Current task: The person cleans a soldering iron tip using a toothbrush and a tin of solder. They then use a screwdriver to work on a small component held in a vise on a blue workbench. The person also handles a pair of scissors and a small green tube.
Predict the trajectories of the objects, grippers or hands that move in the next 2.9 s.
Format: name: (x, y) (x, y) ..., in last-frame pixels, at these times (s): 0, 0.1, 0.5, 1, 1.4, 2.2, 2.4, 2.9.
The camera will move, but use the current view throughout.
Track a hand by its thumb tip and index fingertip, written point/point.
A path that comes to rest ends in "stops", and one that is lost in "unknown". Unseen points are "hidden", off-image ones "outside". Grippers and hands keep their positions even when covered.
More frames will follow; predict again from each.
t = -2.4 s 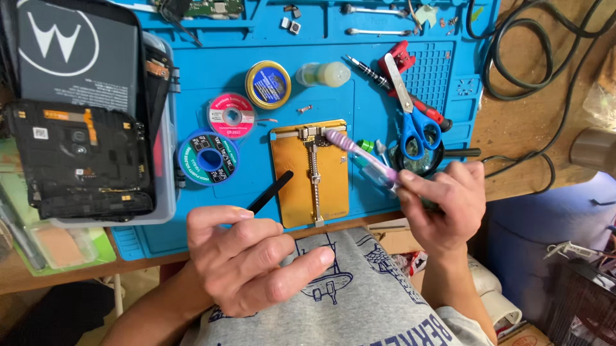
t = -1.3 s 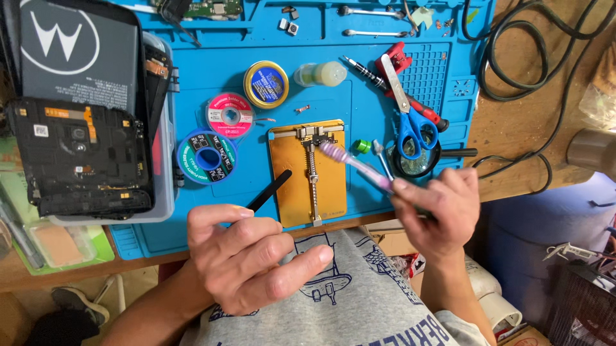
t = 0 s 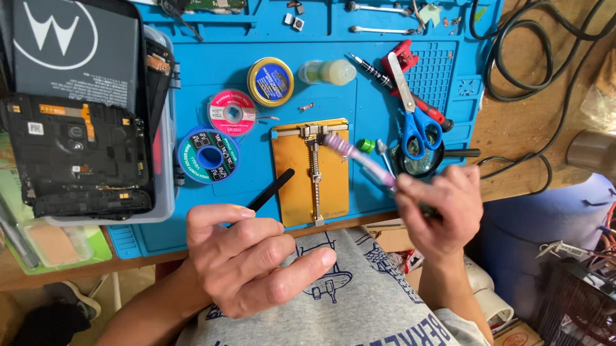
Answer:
pink and green toothbrush: (388, 179) (394, 175) (395, 180) (397, 172) (396, 174) (383, 167) (401, 163) (331, 224)
black tweezers: (262, 199) (262, 198) (263, 196) (263, 196) (262, 197) (259, 196) (259, 198) (303, 194)
left hand: (307, 255)/(327, 253) (311, 254)/(328, 252) (310, 251)/(330, 249) (310, 252)/(330, 251) (308, 252)/(329, 250) (310, 256)/(326, 255) (309, 257)/(327, 255) (348, 248)/(370, 241)
right hand: (399, 186)/(402, 183) (404, 186)/(410, 178) (409, 187)/(409, 186) (407, 184)/(411, 179) (406, 184)/(412, 178) (393, 176)/(401, 170) (411, 179)/(417, 166) (377, 261)/(383, 239)

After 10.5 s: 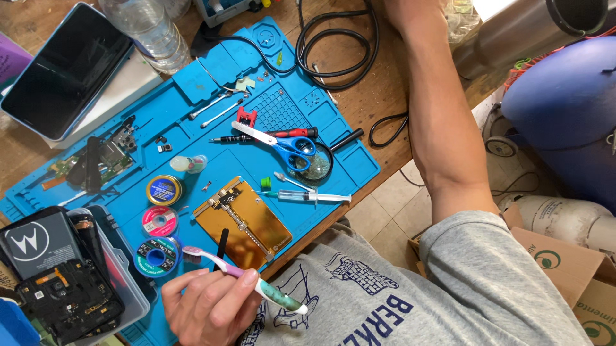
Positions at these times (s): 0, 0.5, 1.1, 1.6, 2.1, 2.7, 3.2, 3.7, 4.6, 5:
pink and green toothbrush: (241, 275) (241, 268) (247, 254) (256, 251) (262, 253) (241, 257) (232, 262) (232, 262) (244, 237) (235, 241)
black tweezers: (221, 250) (218, 244) (223, 250) (239, 250) (250, 247) (233, 249) (224, 250) (225, 252) (201, 250) (186, 249)
teal and black soldering iron: hidden hidden hidden hidden hidden (419, 175) (408, 189) (400, 186) (421, 204) (351, 196)
left hand: (264, 282)/(248, 275) (264, 272)/(254, 268) (259, 257)/(260, 250) (271, 256)/(265, 245) (267, 254)/(270, 251) (257, 276)/(248, 256) (245, 286)/(240, 256) (248, 283)/(241, 260) (258, 232)/(262, 228) (192, 205)/(159, 186)

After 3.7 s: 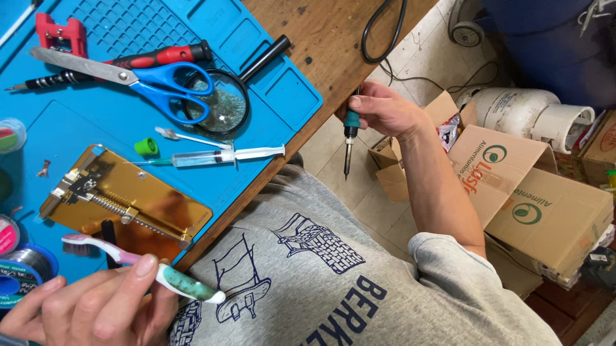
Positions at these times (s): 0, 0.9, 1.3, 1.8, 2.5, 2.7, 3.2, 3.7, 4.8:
pink and green toothbrush: (135, 259) (116, 250) (68, 283) stops
black tweezers: (112, 258) (42, 292) outside stops
teal and black soldering iron: (352, 117) (375, 157) (256, 191) (204, 236) (99, 243) (109, 249) (140, 226) (134, 233) (159, 248)
small gold tip-cleaner tin: outside outside outside outside (175, 257) (172, 258) (164, 239) (182, 245) (184, 262)
gold tin lid with blue label: outside outside outside outside (145, 281) (141, 283) (128, 256) (151, 275) (153, 288)
left hand: (167, 277)/(146, 256) (147, 232)/(150, 226) (3, 220)/outside outside (127, 301)/(99, 335) (111, 310)/(103, 330) (114, 316)/(56, 312) (136, 296)/(76, 300) (118, 332)/(68, 339)
right hand: (350, 104)/(351, 114) (380, 141)/(367, 147) (294, 189)/(273, 186) (239, 247)/(222, 240) (147, 326)/(130, 282) (144, 321)/(143, 285) (141, 302)/(163, 275) (149, 314)/(166, 271) (161, 323)/(188, 297)

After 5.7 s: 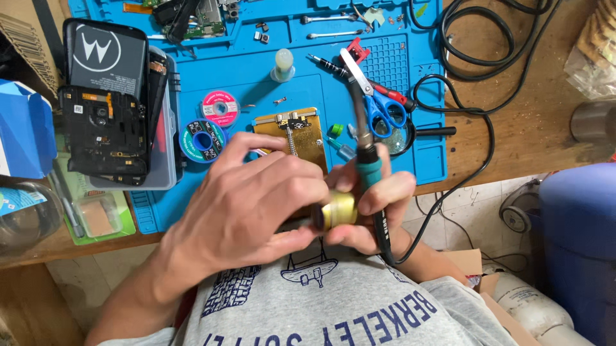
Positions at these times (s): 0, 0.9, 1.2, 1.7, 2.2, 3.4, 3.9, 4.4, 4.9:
teal and black soldering iron: (370, 169) (373, 147) (378, 148) (360, 147) (378, 196) (337, 212) (345, 202) (339, 203) (342, 194)
small gold tip-cleaner tin: (341, 210) (336, 191) (339, 194) (319, 209) (285, 186) stops
gold tin lid with blue label: (321, 213) (274, 181) (272, 208) (278, 218) (256, 201) (264, 200) stops
left hand: (326, 212)/(320, 193) (263, 176)/(288, 167) (293, 211)/(283, 204) (333, 221)/(319, 178) (291, 184)/(276, 166) (297, 192)/(279, 165) (300, 189)/(280, 166) stops
right hand: (332, 236)/(369, 205) (343, 220)/(375, 182) (352, 224)/(383, 180) (357, 209)/(375, 172) (391, 210)/(373, 188) (324, 236)/(330, 208) (350, 222)/(342, 202) (326, 220)/(332, 201) (327, 218)/(341, 189)

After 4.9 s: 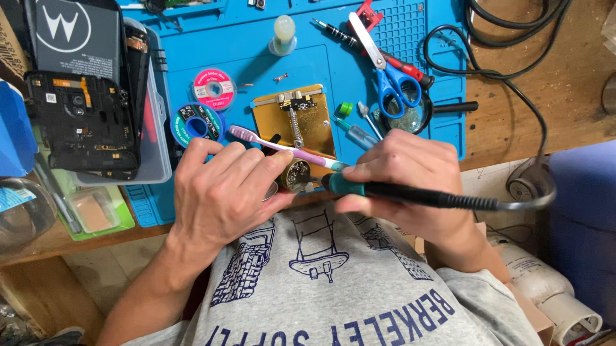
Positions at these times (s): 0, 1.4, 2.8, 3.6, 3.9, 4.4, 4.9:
teal and black soldering iron: (354, 185) (351, 193) (346, 197) (352, 194) (349, 195) (359, 194) (354, 195)
left hand: (310, 180)/(283, 155) (304, 180)/(282, 155) (298, 169)/(277, 155) (302, 170)/(275, 155) (298, 171)/(274, 157) (304, 171)/(275, 157) (307, 175)/(277, 156)
right hand: (338, 212)/(353, 180) (342, 211)/(342, 190) (343, 212)/(341, 199) (360, 210)/(353, 202) (344, 209)/(349, 198) (347, 211)/(366, 188) (344, 206)/(354, 194)

